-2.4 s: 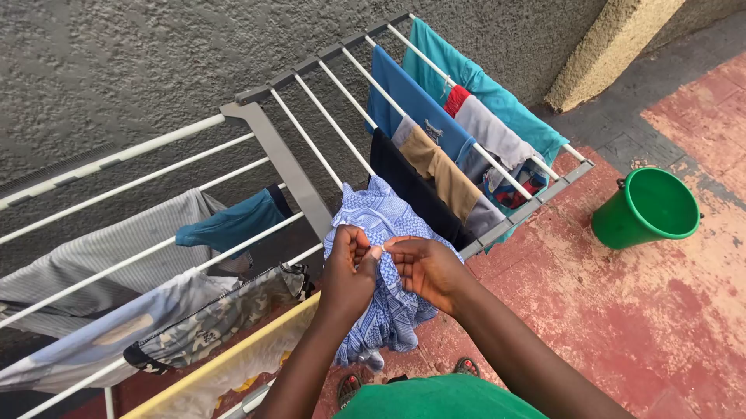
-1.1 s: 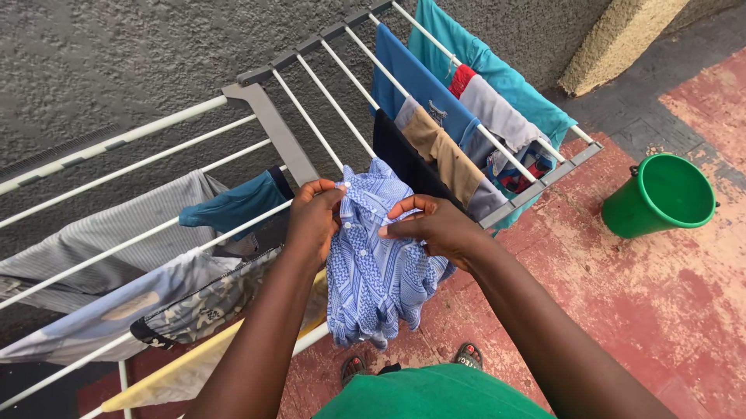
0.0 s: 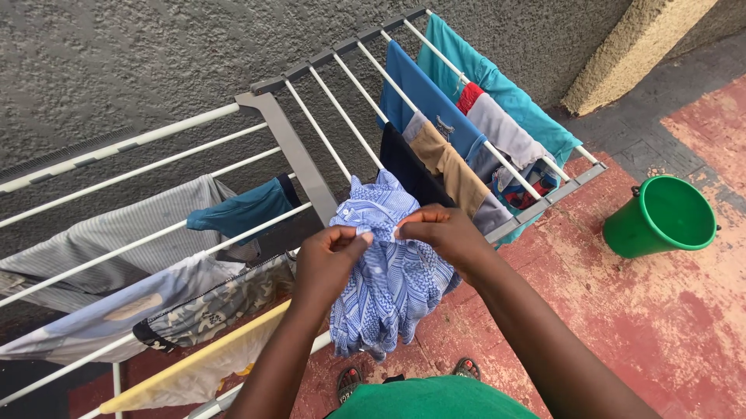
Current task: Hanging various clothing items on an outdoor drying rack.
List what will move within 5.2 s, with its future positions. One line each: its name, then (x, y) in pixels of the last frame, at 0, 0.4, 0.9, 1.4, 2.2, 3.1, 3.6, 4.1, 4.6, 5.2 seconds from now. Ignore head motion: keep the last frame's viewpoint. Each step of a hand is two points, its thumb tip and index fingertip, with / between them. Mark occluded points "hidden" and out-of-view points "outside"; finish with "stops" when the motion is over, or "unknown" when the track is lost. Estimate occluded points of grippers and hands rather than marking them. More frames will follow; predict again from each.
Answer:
left hand: (370, 239)/(363, 240) (377, 242)/(370, 241) (368, 245)/(368, 241) (372, 247)/(365, 243) (368, 245)/(367, 240) (368, 244)/(352, 237) (373, 242)/(360, 236) (346, 190)/(334, 180) (351, 196)/(345, 188) (377, 237)/(380, 243)
right hand: (402, 232)/(400, 233) (394, 237)/(390, 239) (389, 230)/(397, 228) (384, 240)/(381, 241) (384, 254)/(384, 244) (381, 255)/(380, 241) (387, 240)/(384, 244) (388, 228)/(395, 247) (389, 217)/(390, 219) (393, 229)/(391, 231)

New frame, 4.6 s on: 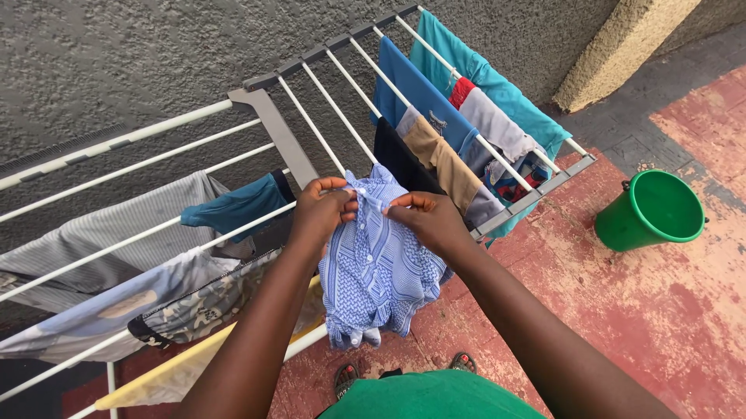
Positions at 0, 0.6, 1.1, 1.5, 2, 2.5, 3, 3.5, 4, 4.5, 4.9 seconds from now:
left hand: (350, 192)/(344, 184) (376, 233)/(379, 238) (364, 252)/(355, 241) (350, 237)/(347, 233) (371, 242)/(372, 243) (366, 242)/(369, 243) (370, 246)/(375, 248) (368, 246)/(375, 242) (370, 224)/(367, 222) (357, 183)/(355, 181) (385, 222)/(384, 239)
right hand: (388, 212)/(389, 214) (392, 223)/(390, 226) (400, 209)/(398, 218) (385, 227)/(394, 219) (382, 245)/(386, 232) (381, 246)/(377, 237) (389, 249)/(385, 242) (382, 252)/(381, 240) (379, 244)/(387, 246) (391, 228)/(391, 221) (387, 245)/(396, 228)

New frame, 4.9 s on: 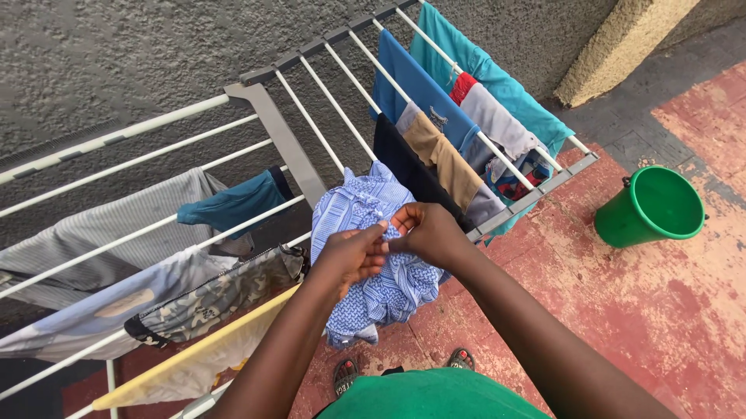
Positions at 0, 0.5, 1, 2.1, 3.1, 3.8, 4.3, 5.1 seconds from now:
left hand: (383, 226)/(382, 243) (388, 261)/(391, 272) (368, 258)/(352, 250) (375, 258)/(375, 252) (378, 253)/(374, 253) (383, 256)/(380, 252) (380, 255)/(384, 256) (376, 256)/(385, 260)
right hand: (386, 249)/(395, 232) (398, 236)/(400, 240) (407, 235)/(405, 237) (393, 251)/(391, 247) (392, 255)/(391, 250) (394, 253)/(394, 252) (392, 263)/(391, 250) (390, 261)/(387, 256)

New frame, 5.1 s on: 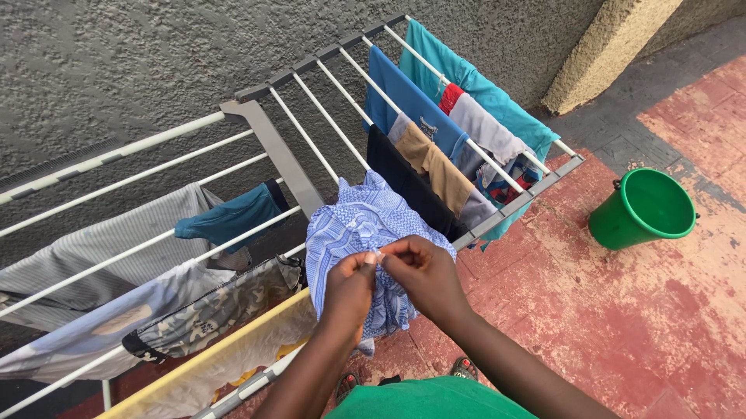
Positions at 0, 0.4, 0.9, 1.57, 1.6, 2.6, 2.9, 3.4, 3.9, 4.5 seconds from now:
blue patterned button-up shirt: (373, 254) (372, 247) (369, 258) (379, 263) (378, 265) (565, 271) (610, 266) (695, 193) (639, 156) (609, 80)
left hand: (373, 256)/(382, 260) (374, 255)/(377, 259) (409, 292)/(407, 295) (369, 246)/(347, 202) (372, 250)/(352, 208) (494, 240)/(486, 227) (571, 181)/(552, 151) (621, 126)/(610, 145) (677, 63)/(633, 97) (632, 14)/(592, 44)
right hand: (387, 260)/(383, 255) (381, 263)/(384, 253) (404, 235)/(405, 230) (421, 210)/(412, 213) (422, 210)/(414, 213) (741, 224)/(705, 212) (676, 284)/(689, 274) outside (690, 153)/(689, 160) (637, 51)/(632, 46)

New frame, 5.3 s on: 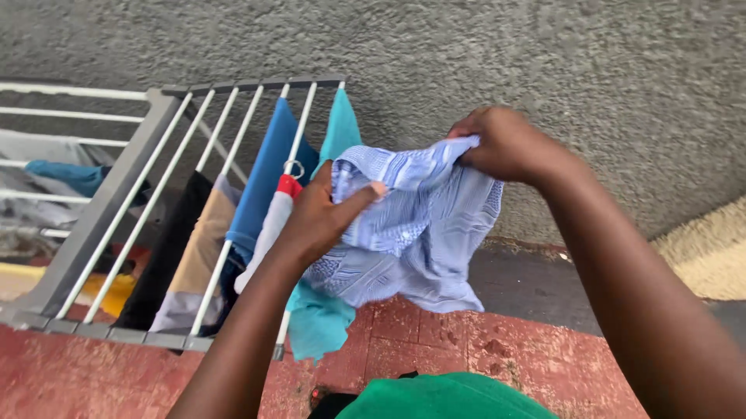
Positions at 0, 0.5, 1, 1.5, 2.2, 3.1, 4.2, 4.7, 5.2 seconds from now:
blue patterned button-up shirt: (410, 221) (373, 221) (350, 157) (302, 136) (327, 158) (331, 141) (326, 150) (328, 130) (317, 157)
left hand: (367, 184)/(362, 171) (304, 214)/(297, 229) (301, 236)/(293, 227) (206, 140)/(250, 136) (175, 124)/(190, 163) (129, 125)/(159, 175) (309, 209)/(292, 225) (202, 138)/(169, 157) (171, 172)/(122, 181)
right hand: (460, 159)/(451, 142) (444, 207)/(436, 167) (370, 24)/(388, 24) outside (361, 40)/(326, 26) (311, 14)/(290, 1) (350, 101)/(352, 81) (356, 78)/(356, 62) (370, 104)/(365, 79)

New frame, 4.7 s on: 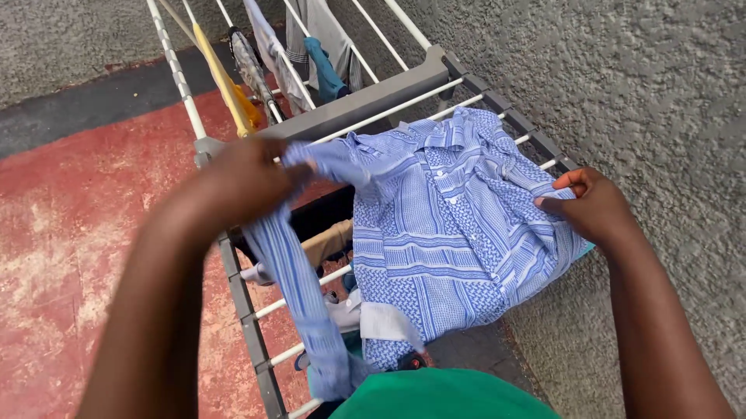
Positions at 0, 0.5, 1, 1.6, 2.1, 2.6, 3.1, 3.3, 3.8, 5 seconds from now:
blue patterned button-up shirt: (441, 233) (423, 230) (433, 233) (444, 238) (469, 252) (458, 257) (437, 246) (438, 245) (454, 241) (451, 261)
left hand: (310, 167)/(286, 153) (313, 141)/(283, 118) (362, 210)/(351, 190) (367, 232)/(356, 216) (376, 253)/(361, 231) (363, 253)/(352, 237) (360, 246)/(348, 234) (360, 244)/(348, 230) (349, 230)/(331, 218) (372, 184)/(362, 196)
right hand: (538, 204)/(558, 188) (525, 235)/(553, 206) (578, 202)/(600, 204) (627, 171)/(624, 176) (624, 57)/(621, 46) (498, 44)/(492, 42) (475, 127)/(467, 115) (464, 113)/(455, 113) (445, 139)/(450, 134) (474, 154)/(471, 149)

